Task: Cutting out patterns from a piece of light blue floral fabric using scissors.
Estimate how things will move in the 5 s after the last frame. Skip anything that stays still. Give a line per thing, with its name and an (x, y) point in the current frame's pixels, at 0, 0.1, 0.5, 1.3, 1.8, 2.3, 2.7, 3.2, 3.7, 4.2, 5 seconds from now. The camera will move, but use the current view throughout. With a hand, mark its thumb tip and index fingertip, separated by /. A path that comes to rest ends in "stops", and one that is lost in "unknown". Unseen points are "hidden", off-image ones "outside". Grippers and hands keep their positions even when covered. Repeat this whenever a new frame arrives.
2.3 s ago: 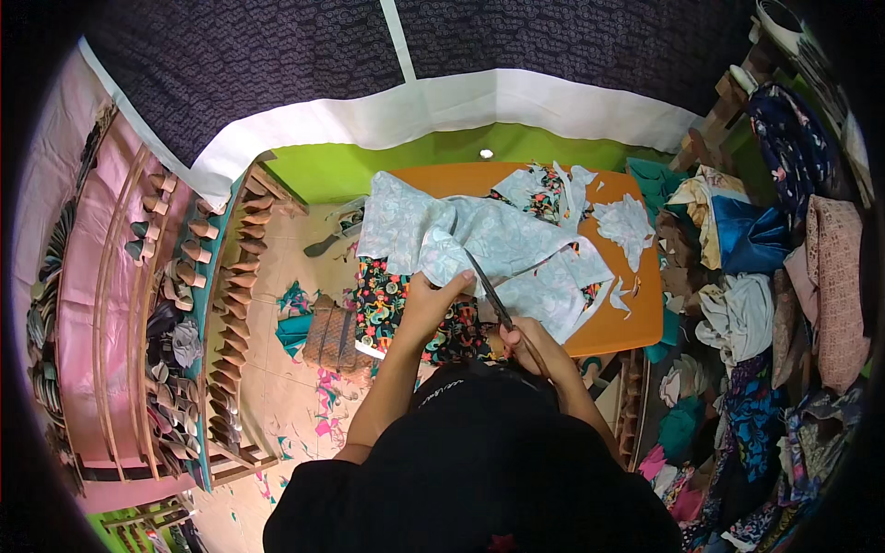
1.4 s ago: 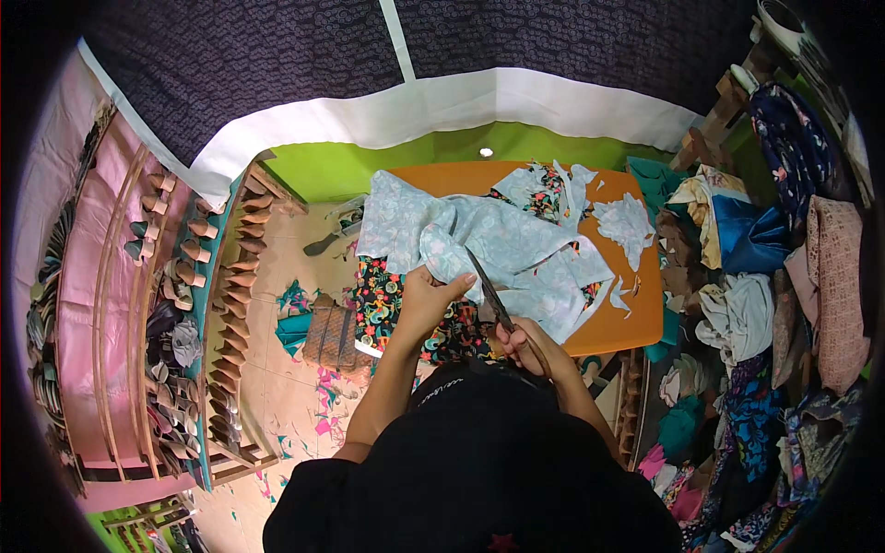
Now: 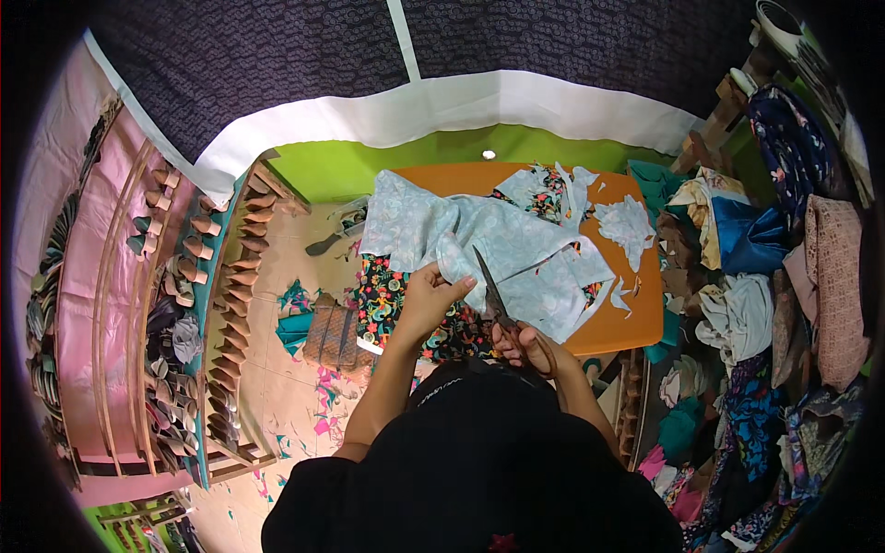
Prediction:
large dark metal scissors: (499, 308) (499, 309) (498, 309) (498, 309) (495, 309) (497, 311) (498, 310) (497, 308) (497, 308) (485, 315) (464, 332)
large light blue floral fabric: (489, 253) (489, 254) (488, 254) (488, 254) (487, 254) (487, 255) (487, 254) (488, 254) (487, 254) (477, 258) (462, 263)
left hand: (472, 282)/(468, 276) (472, 283)/(468, 278) (473, 284)/(470, 279) (473, 283)/(472, 273) (470, 281)/(468, 271) (462, 275)/(460, 272) (469, 279)/(468, 273) (474, 282)/(471, 275) (469, 280)/(468, 272) (449, 275)/(451, 270) (418, 268)/(434, 254)
right hand: (527, 330)/(500, 342) (511, 333)/(501, 340) (501, 330)/(502, 338) (508, 325)/(499, 340) (525, 335)/(505, 343) (503, 336)/(511, 348) (505, 345)/(503, 347) (524, 337)/(508, 346) (514, 331)/(511, 346) (478, 344)/(496, 348) (461, 359)/(465, 368)

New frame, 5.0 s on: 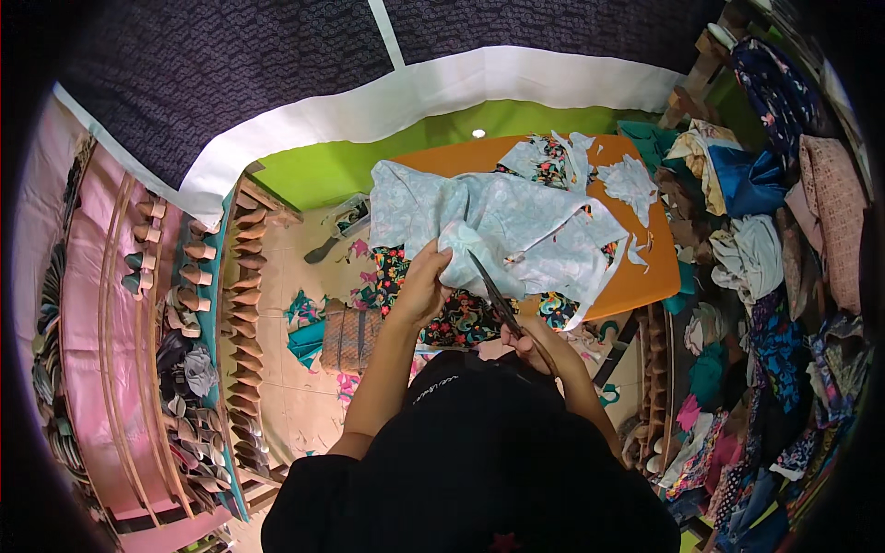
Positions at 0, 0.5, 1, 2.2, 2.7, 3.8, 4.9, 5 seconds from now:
large dark metal scissors: (503, 308) (517, 300) (527, 288) (537, 274) stops
large light blue floral fabric: (491, 238) (501, 237) (512, 229) stops
left hand: (447, 250)/(460, 233) (475, 250)/(482, 246) (492, 252)/(495, 244) (502, 250)/(505, 236) (497, 248)/(501, 233) (504, 257)/(506, 243) stops
right hand: (506, 335)/(509, 344) (518, 323)/(521, 332) (539, 310)/(529, 328) (566, 308)/(539, 311) (563, 313)/(547, 313) (562, 308)/(542, 311) (551, 310)/(542, 312) (551, 308)/(542, 311)

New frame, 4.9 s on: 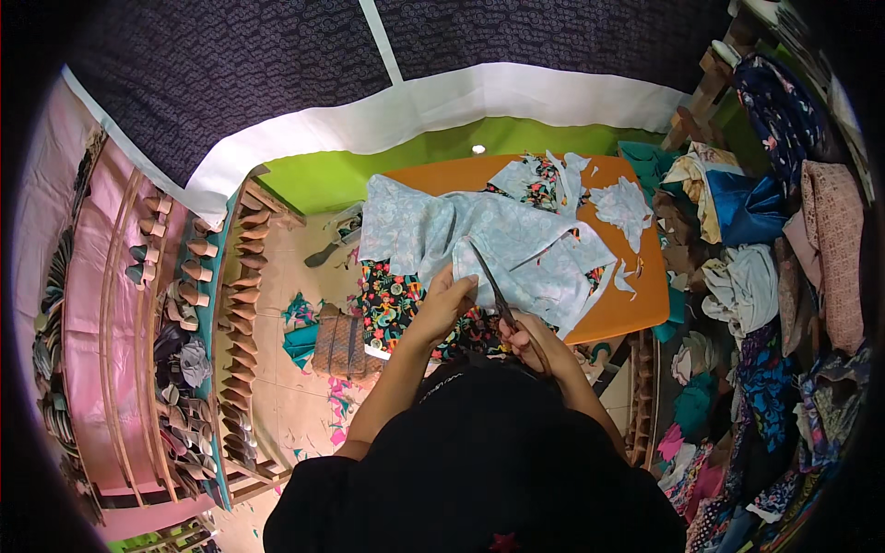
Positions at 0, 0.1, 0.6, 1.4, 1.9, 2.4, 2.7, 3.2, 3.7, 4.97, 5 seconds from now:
left hand: (474, 278)/(479, 264) (474, 276)/(479, 262) (472, 274)/(479, 259) (473, 277)/(480, 264) (480, 280)/(487, 267) (467, 258)/(466, 262) (464, 260)/(467, 261) (460, 261)/(468, 249) (456, 259)/(468, 239) (460, 268)/(472, 244) (461, 269)/(473, 244)
right hand: (513, 337)/(512, 336) (513, 335)/(512, 335) (517, 327)/(510, 336) (512, 328)/(512, 333) (519, 329)/(511, 332) (490, 340)/(517, 325) (510, 335)/(503, 345) (494, 337)/(502, 334) stops

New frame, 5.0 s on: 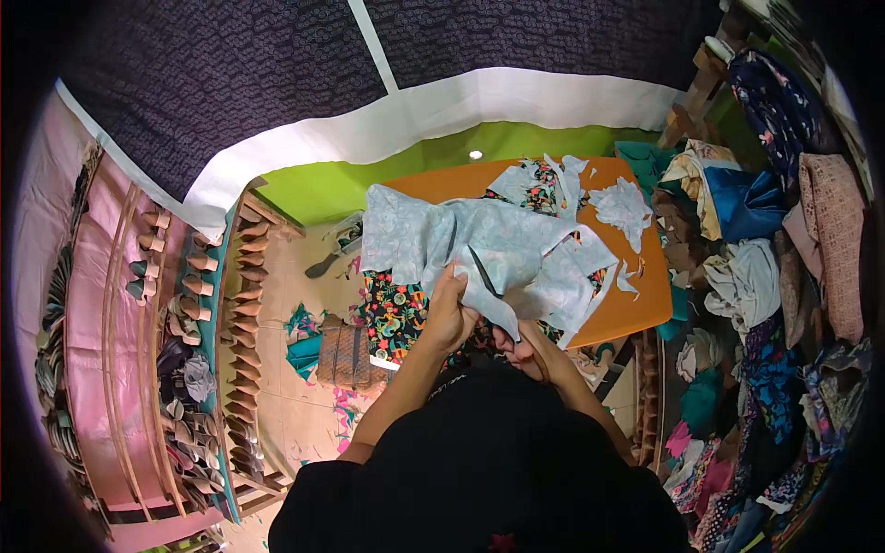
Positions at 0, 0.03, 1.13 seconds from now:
left hand: (464, 276)/(475, 252) (466, 277)/(476, 252) (469, 268)/(470, 274)

